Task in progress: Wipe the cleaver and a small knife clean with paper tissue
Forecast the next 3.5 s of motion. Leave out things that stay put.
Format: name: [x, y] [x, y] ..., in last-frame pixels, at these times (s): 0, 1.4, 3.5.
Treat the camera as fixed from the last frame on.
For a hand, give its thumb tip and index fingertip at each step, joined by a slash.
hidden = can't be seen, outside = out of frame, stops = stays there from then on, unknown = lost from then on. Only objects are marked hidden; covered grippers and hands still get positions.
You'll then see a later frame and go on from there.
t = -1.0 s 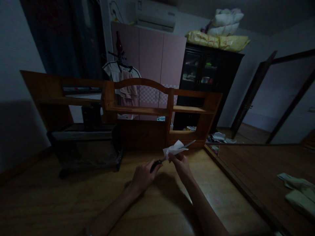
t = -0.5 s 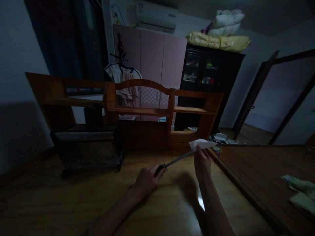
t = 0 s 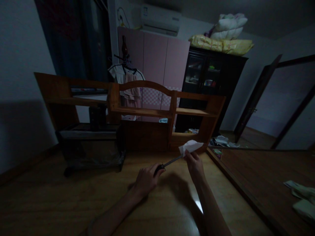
white paper tissue: [190, 147] [189, 148] [202, 149]
right hand: [186, 152]/[184, 153] [186, 152]/[183, 153] [197, 150]/[195, 151]

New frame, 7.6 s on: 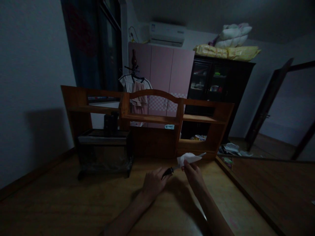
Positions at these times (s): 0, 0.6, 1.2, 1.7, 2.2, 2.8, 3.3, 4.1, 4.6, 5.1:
black-handled honing steel: [181, 166] [187, 166] [181, 166] [180, 166] [180, 166] [181, 166] [180, 165] [184, 168] [185, 167] [185, 170]
white paper tissue: [188, 159] [209, 156] [191, 157] [181, 161] [182, 163] [183, 162] [182, 164] [197, 160] [202, 158] [204, 161]
left hand: [170, 175]/[169, 170] [168, 178]/[166, 175] [168, 177]/[166, 173] [168, 176]/[167, 173] [168, 177]/[167, 172] [168, 177]/[166, 172] [168, 176]/[167, 171] [170, 179]/[169, 175] stops
right hand: [186, 162]/[183, 162] [204, 159]/[203, 158] [190, 161]/[186, 159] [180, 167]/[178, 165] [180, 168]/[178, 164] [178, 169]/[178, 168] [180, 167]/[178, 166] [198, 159]/[195, 163] [203, 160]/[201, 159] [207, 162]/[205, 161]

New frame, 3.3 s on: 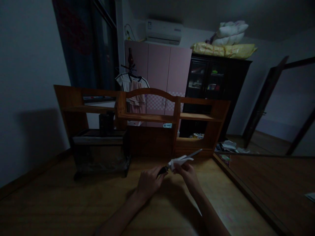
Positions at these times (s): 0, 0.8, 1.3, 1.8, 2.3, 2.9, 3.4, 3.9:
black-handled honing steel: [177, 163] [181, 166] [182, 165] [182, 168] [178, 166] [164, 150] stops
white paper tissue: [179, 162] [194, 157] [199, 156] [201, 159] [190, 161] [174, 164] stops
left hand: [165, 174]/[164, 170] [168, 177]/[166, 173] [167, 177]/[165, 173] [167, 178]/[165, 175] [167, 177]/[165, 174] [162, 166]/[163, 166] stops
right hand: [177, 165]/[176, 164] [195, 157]/[192, 161] [200, 157]/[198, 156] [205, 159]/[203, 158] unknown

